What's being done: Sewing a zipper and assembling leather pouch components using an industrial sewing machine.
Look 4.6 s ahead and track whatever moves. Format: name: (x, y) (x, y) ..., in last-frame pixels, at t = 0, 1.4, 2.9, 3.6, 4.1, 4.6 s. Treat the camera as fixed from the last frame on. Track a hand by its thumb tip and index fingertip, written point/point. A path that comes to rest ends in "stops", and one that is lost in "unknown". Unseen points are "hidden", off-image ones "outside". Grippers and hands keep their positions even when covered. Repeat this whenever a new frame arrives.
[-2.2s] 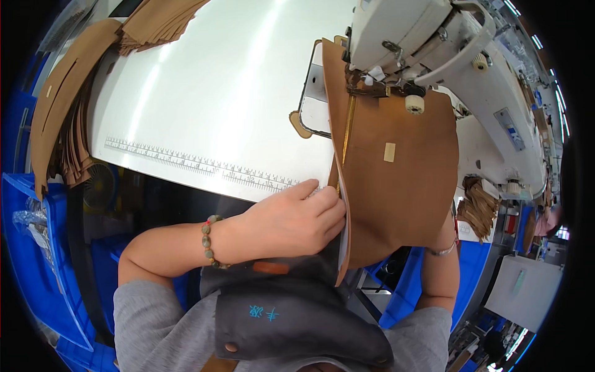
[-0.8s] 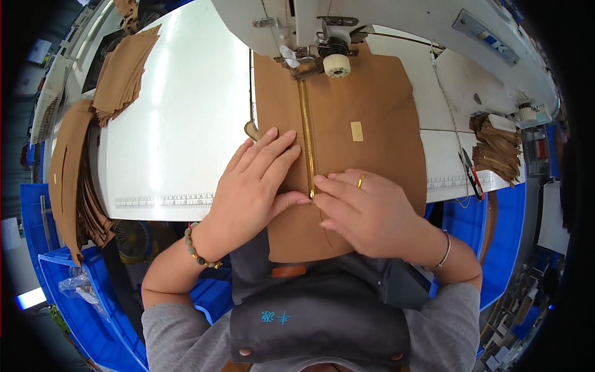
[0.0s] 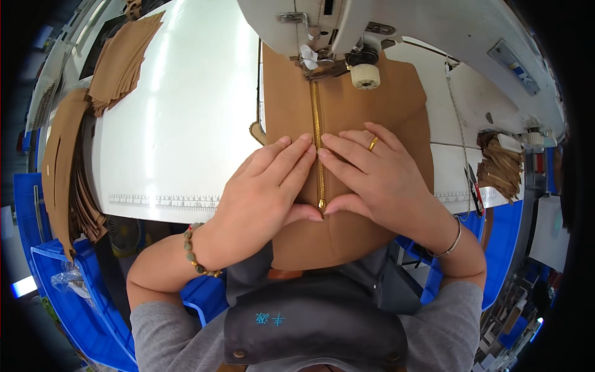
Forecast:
large brown panel with gold zipper: (346, 144) (341, 135) (341, 120) (346, 107) (342, 101) (340, 79)
left hand: (311, 217)/(312, 148) (311, 149)/(304, 89) (298, 142)/(305, 111) (306, 131)/(307, 98) (289, 104)/(302, 86) (275, 98)/(271, 83)
right hand: (332, 209)/(326, 152) (324, 151)/(322, 102) (326, 150)/(321, 112) (329, 141)/(327, 101) (322, 185)/(312, 151) (362, 111)/(363, 102)

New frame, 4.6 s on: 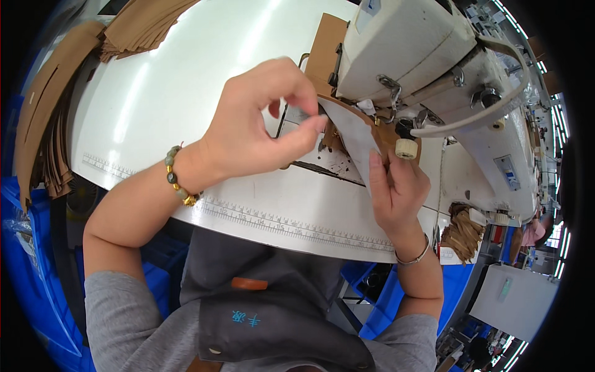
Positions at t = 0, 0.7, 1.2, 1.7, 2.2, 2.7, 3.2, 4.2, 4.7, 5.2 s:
large brown panel with gold zipper: (363, 126) (351, 139) (348, 140) (350, 138) (349, 140) (350, 134) (349, 131) (351, 129) (356, 128) (351, 134)
left hand: (310, 124)/(313, 109) (296, 149)/(293, 147) (304, 132)/(307, 112) (312, 174)/(324, 131) (312, 170)/(323, 128) (309, 177)/(322, 132) (314, 163)/(327, 119) unknown
right hand: (371, 160)/(375, 153) (360, 167)/(355, 150) (318, 176)/(330, 143) (323, 173)/(334, 141) (347, 145)/(351, 141) (326, 168)/(335, 145) (330, 158)/(340, 136) (330, 158)/(341, 133) (331, 159)/(342, 128) (539, 216)/(544, 208)

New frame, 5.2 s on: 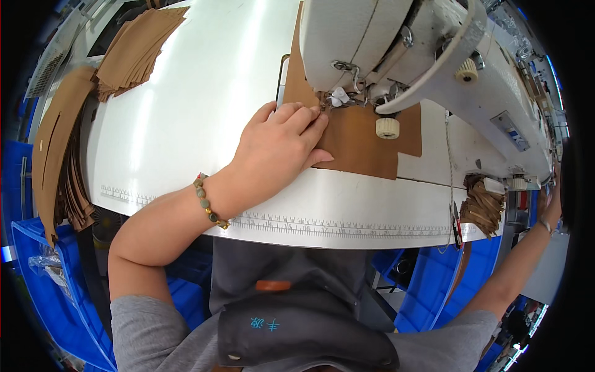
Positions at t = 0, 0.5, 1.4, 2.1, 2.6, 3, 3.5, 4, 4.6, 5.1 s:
large brown panel with gold zipper: (353, 123) (358, 124) (357, 125) (359, 121) (386, 139) (366, 152) (361, 154) (359, 152) (359, 151) (370, 151)
left hand: (337, 154)/(338, 116) (331, 157)/(331, 118) (329, 154)/(331, 115) (333, 167)/(337, 137) (348, 226)/(345, 192) (336, 245)/(319, 214) (322, 179)/(319, 122) (322, 172)/(319, 116) (324, 169)/(320, 112) (324, 167)/(323, 110)
right hand: (536, 164)/(539, 156) (527, 166)/(526, 162) (512, 172)/(510, 167) (424, 154)/(424, 141) (378, 200)/(396, 191) (343, 171)/(349, 135) (337, 174)/(342, 133) (337, 167)/(343, 130) (338, 164)/(344, 131) (401, 98)/(398, 94)

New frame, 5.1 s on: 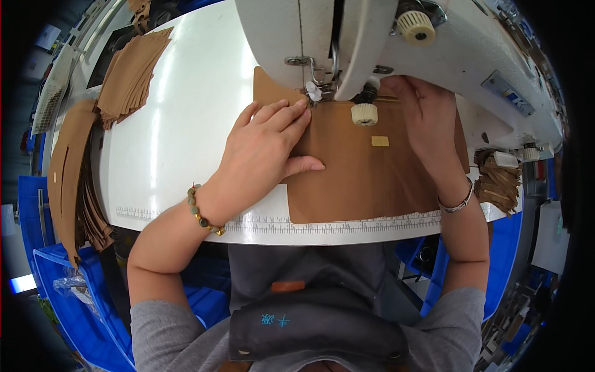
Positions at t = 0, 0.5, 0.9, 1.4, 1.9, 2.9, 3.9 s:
large brown panel with gold zipper: (358, 144) (357, 145) (357, 135) (359, 128) (354, 127) (342, 194) (346, 196)
red-handled thread snips: (469, 200) (469, 200) (469, 200) (469, 200) (469, 200) (489, 192) (313, 152)
left hand: (315, 166)/(305, 109) (315, 167)/(304, 110) (314, 158)/(303, 108) (297, 146)/(305, 110) (307, 163)/(301, 106) (297, 250)/(281, 200) (310, 251)/(295, 204)
right hand: (381, 79)/(379, 74) (373, 93)/(387, 97) (334, 181)/(345, 151) (198, 163)/(275, 53) (216, 211)/(209, 150) (485, 195)/(490, 193) (329, 156)/(321, 150)

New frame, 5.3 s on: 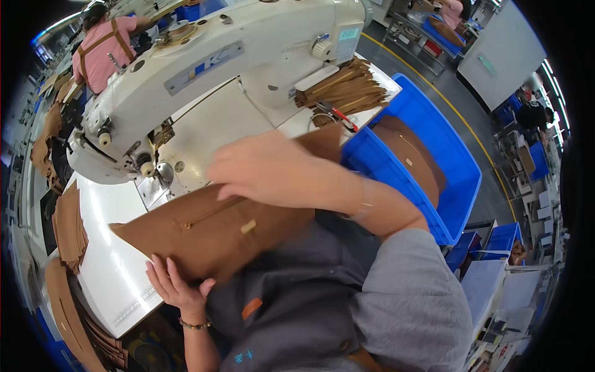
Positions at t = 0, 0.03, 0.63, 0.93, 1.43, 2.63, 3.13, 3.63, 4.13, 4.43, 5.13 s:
large brown panel with gold zipper: (228, 219) (234, 209) (445, 148) (390, 136) (390, 136) (390, 136) (390, 136) (390, 136) (390, 136) hidden hidden
brown zipper strip: hidden hidden hidden hidden hidden hidden (354, 101) (346, 103) (350, 102) (357, 104) (199, 217)
left hand: (215, 277)/(168, 254) (214, 279)/(165, 258) (203, 269)/(161, 250) (205, 269)/(163, 249) (209, 270)/(167, 250) (209, 268)/(171, 249) (209, 269)/(172, 249) (208, 269)/(173, 250) (212, 267)/(177, 249) (214, 266)/(181, 249) (181, 200)/(192, 203)
right hand: (226, 192)/(231, 173) (248, 182)/(256, 165) (464, 138)/(469, 138) (430, 110)/(434, 109) (353, 73)/(350, 69) (348, 80)/(342, 75) (365, 107)/(362, 101) (355, 80)/(356, 77) (352, 73)/(353, 67) (337, 91)/(335, 87) (222, 239)/(210, 241)

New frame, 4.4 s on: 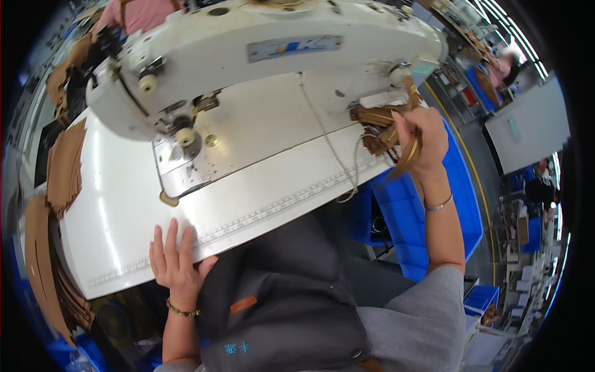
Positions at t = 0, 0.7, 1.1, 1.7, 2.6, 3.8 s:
brown zipper strip: (412, 139) (219, 202) (233, 221) (232, 208) (233, 213) (247, 226)
small brown rectangular piece: hidden hidden hidden hidden (65, 161) (178, 220)
left hand: (217, 256)/(184, 228) (204, 178)/(214, 184) (220, 184)/(225, 189) (209, 179)/(208, 175) (69, 172)/(69, 173) (167, 241)/(153, 225)
right hand: (396, 119)/(398, 116) (236, 232)/(225, 233) (234, 209)/(219, 207) (225, 195)/(210, 195) (224, 193)/(213, 191) (240, 208)/(205, 206)

